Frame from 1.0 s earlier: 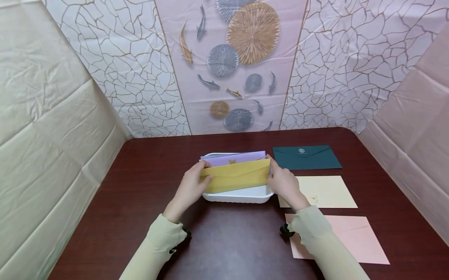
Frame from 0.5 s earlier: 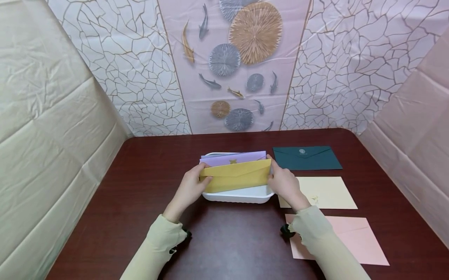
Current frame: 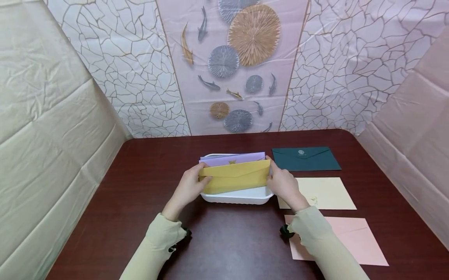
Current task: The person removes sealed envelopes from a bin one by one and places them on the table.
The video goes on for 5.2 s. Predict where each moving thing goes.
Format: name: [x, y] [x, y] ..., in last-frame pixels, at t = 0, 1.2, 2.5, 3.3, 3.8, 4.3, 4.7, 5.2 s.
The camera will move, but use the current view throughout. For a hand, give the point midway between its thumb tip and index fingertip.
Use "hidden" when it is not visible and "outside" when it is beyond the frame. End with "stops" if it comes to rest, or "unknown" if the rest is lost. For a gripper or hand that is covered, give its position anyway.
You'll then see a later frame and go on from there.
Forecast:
yellow envelope: [236, 177] [231, 168] [219, 179] [222, 178] [224, 178] [222, 179] [215, 177] [210, 177]
left hand: [215, 174] [211, 165] [199, 169] [197, 175] [203, 173] [201, 175] [195, 173] [191, 172]

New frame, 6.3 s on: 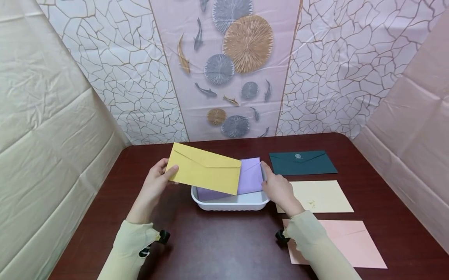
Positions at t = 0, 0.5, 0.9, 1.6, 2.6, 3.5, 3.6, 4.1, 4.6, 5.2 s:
yellow envelope: [205, 169] [195, 161] [174, 150] [158, 147] [164, 154] [171, 163] [171, 164] [171, 167] [172, 168] [176, 171]
left hand: [183, 164] [177, 155] [159, 147] [145, 147] [141, 154] [151, 164] [151, 164] [151, 166] stops

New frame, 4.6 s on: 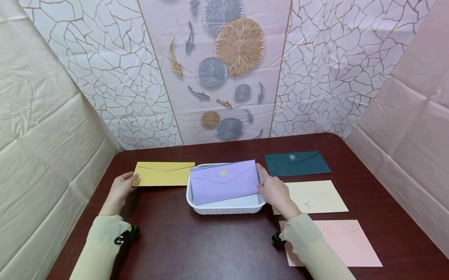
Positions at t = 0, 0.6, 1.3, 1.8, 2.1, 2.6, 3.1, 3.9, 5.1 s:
left hand: [142, 172] [142, 174] [143, 175] [158, 165] [178, 162] [196, 172] [199, 176] [211, 189] [206, 193]

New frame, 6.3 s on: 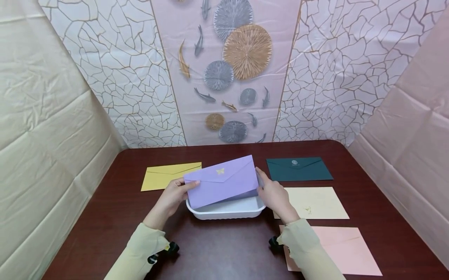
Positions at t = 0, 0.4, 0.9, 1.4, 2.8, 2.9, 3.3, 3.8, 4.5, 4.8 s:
lavender envelope with gold butterfly: [222, 181] [221, 180] [222, 183] [225, 187] [225, 182] [224, 182] [224, 183] [219, 182] [173, 180] [155, 180]
left hand: [204, 180] [203, 176] [204, 177] [211, 191] [210, 191] [210, 190] [208, 190] [202, 186] [155, 185] [136, 188]

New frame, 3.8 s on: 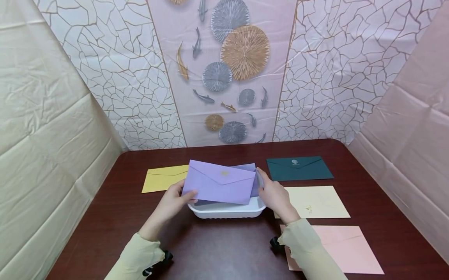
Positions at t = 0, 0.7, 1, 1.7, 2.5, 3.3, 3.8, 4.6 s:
lavender envelope with gold butterfly: [219, 183] [173, 181] [160, 180] [138, 185] [141, 194] [145, 201] [149, 204] [154, 204]
left hand: [202, 187] [155, 186] [136, 190] [100, 202] [114, 206] [121, 212] [120, 214] [115, 213]

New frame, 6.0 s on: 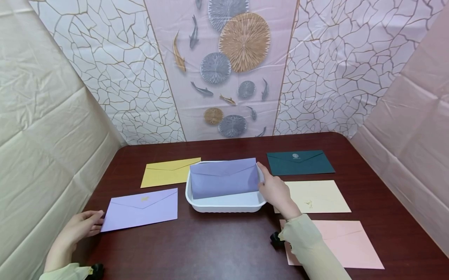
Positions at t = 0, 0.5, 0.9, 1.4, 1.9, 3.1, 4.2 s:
lavender envelope with gold butterfly: [142, 209] [129, 209] stops
dark gray-purple envelope: [224, 178] [224, 178] [224, 178] [224, 178] [224, 178] [226, 187] [226, 186]
left hand: [108, 211] [110, 210] [118, 201] [155, 180] [190, 164] [210, 188] [206, 190]

